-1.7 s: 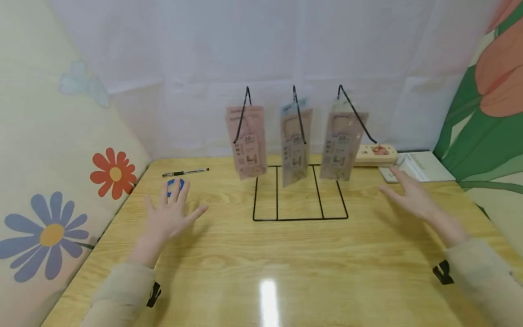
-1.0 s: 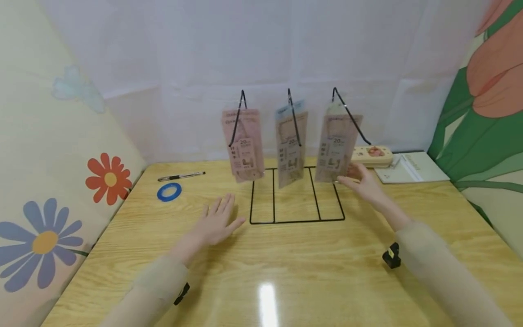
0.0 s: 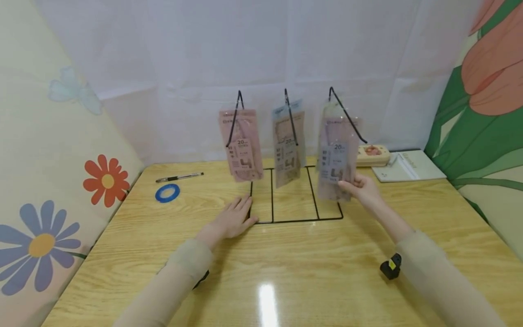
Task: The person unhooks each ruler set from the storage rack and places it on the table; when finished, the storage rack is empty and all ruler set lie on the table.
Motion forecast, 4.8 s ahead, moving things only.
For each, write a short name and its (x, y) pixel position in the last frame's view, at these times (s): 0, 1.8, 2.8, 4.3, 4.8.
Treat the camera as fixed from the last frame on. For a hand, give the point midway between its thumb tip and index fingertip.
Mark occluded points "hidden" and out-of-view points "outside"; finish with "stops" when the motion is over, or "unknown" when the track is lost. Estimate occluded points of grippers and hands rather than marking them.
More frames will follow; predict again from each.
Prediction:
lilac ruler set packet: (338, 159) (369, 203) stops
white ruler set packet with black cats: (332, 110) (332, 110) (326, 135) (379, 205) (428, 206)
right hand: (321, 180) (370, 203) (317, 147) (365, 224) (421, 218)

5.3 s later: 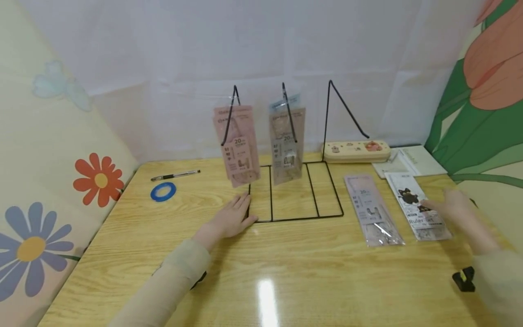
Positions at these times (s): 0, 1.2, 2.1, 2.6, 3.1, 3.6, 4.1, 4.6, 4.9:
grayish-mauve ruler set packet: (287, 146) (287, 144) (293, 167) (304, 198) (353, 223) (441, 187) (447, 192) (456, 200) (456, 200)

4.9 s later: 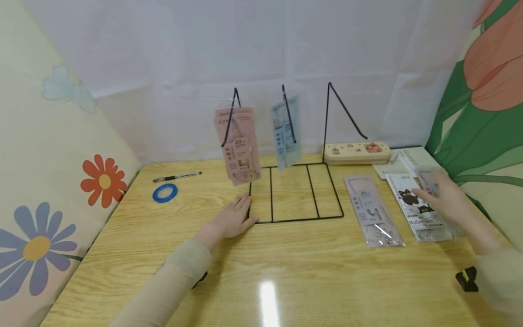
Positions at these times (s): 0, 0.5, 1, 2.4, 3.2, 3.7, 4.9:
pink ruler set packet: (239, 148) (239, 148) (239, 148) (239, 148) (240, 147) (241, 156) (193, 194)
right hand: (401, 177) (353, 178) (314, 193) unknown

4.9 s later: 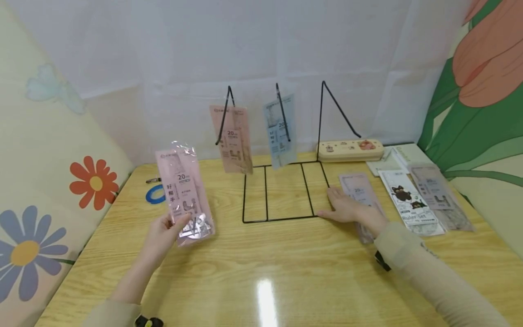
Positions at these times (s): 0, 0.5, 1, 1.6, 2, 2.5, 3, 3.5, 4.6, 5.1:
pink ruler set packet: (186, 194) (210, 205) (217, 208) stops
pink ruler set packet: (234, 140) (234, 140) (234, 140) (234, 140) (235, 140) (241, 144) (237, 172) (220, 196) hidden (178, 214)
left hand: (177, 210) (190, 208) (185, 170) (205, 156) (221, 152) (229, 162) (226, 191) (208, 217) unknown

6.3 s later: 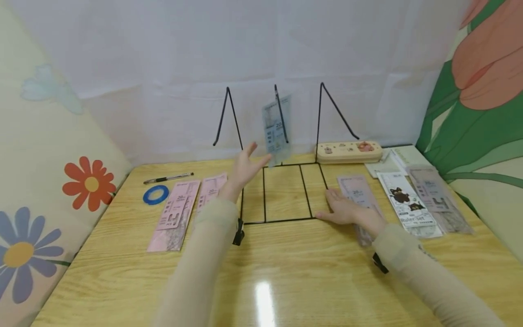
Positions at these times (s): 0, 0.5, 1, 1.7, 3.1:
blue ruler set packet: (276, 131) (277, 129) (281, 142) (288, 188) hidden
left hand: (246, 148) (257, 146) (266, 163) (271, 206) unknown

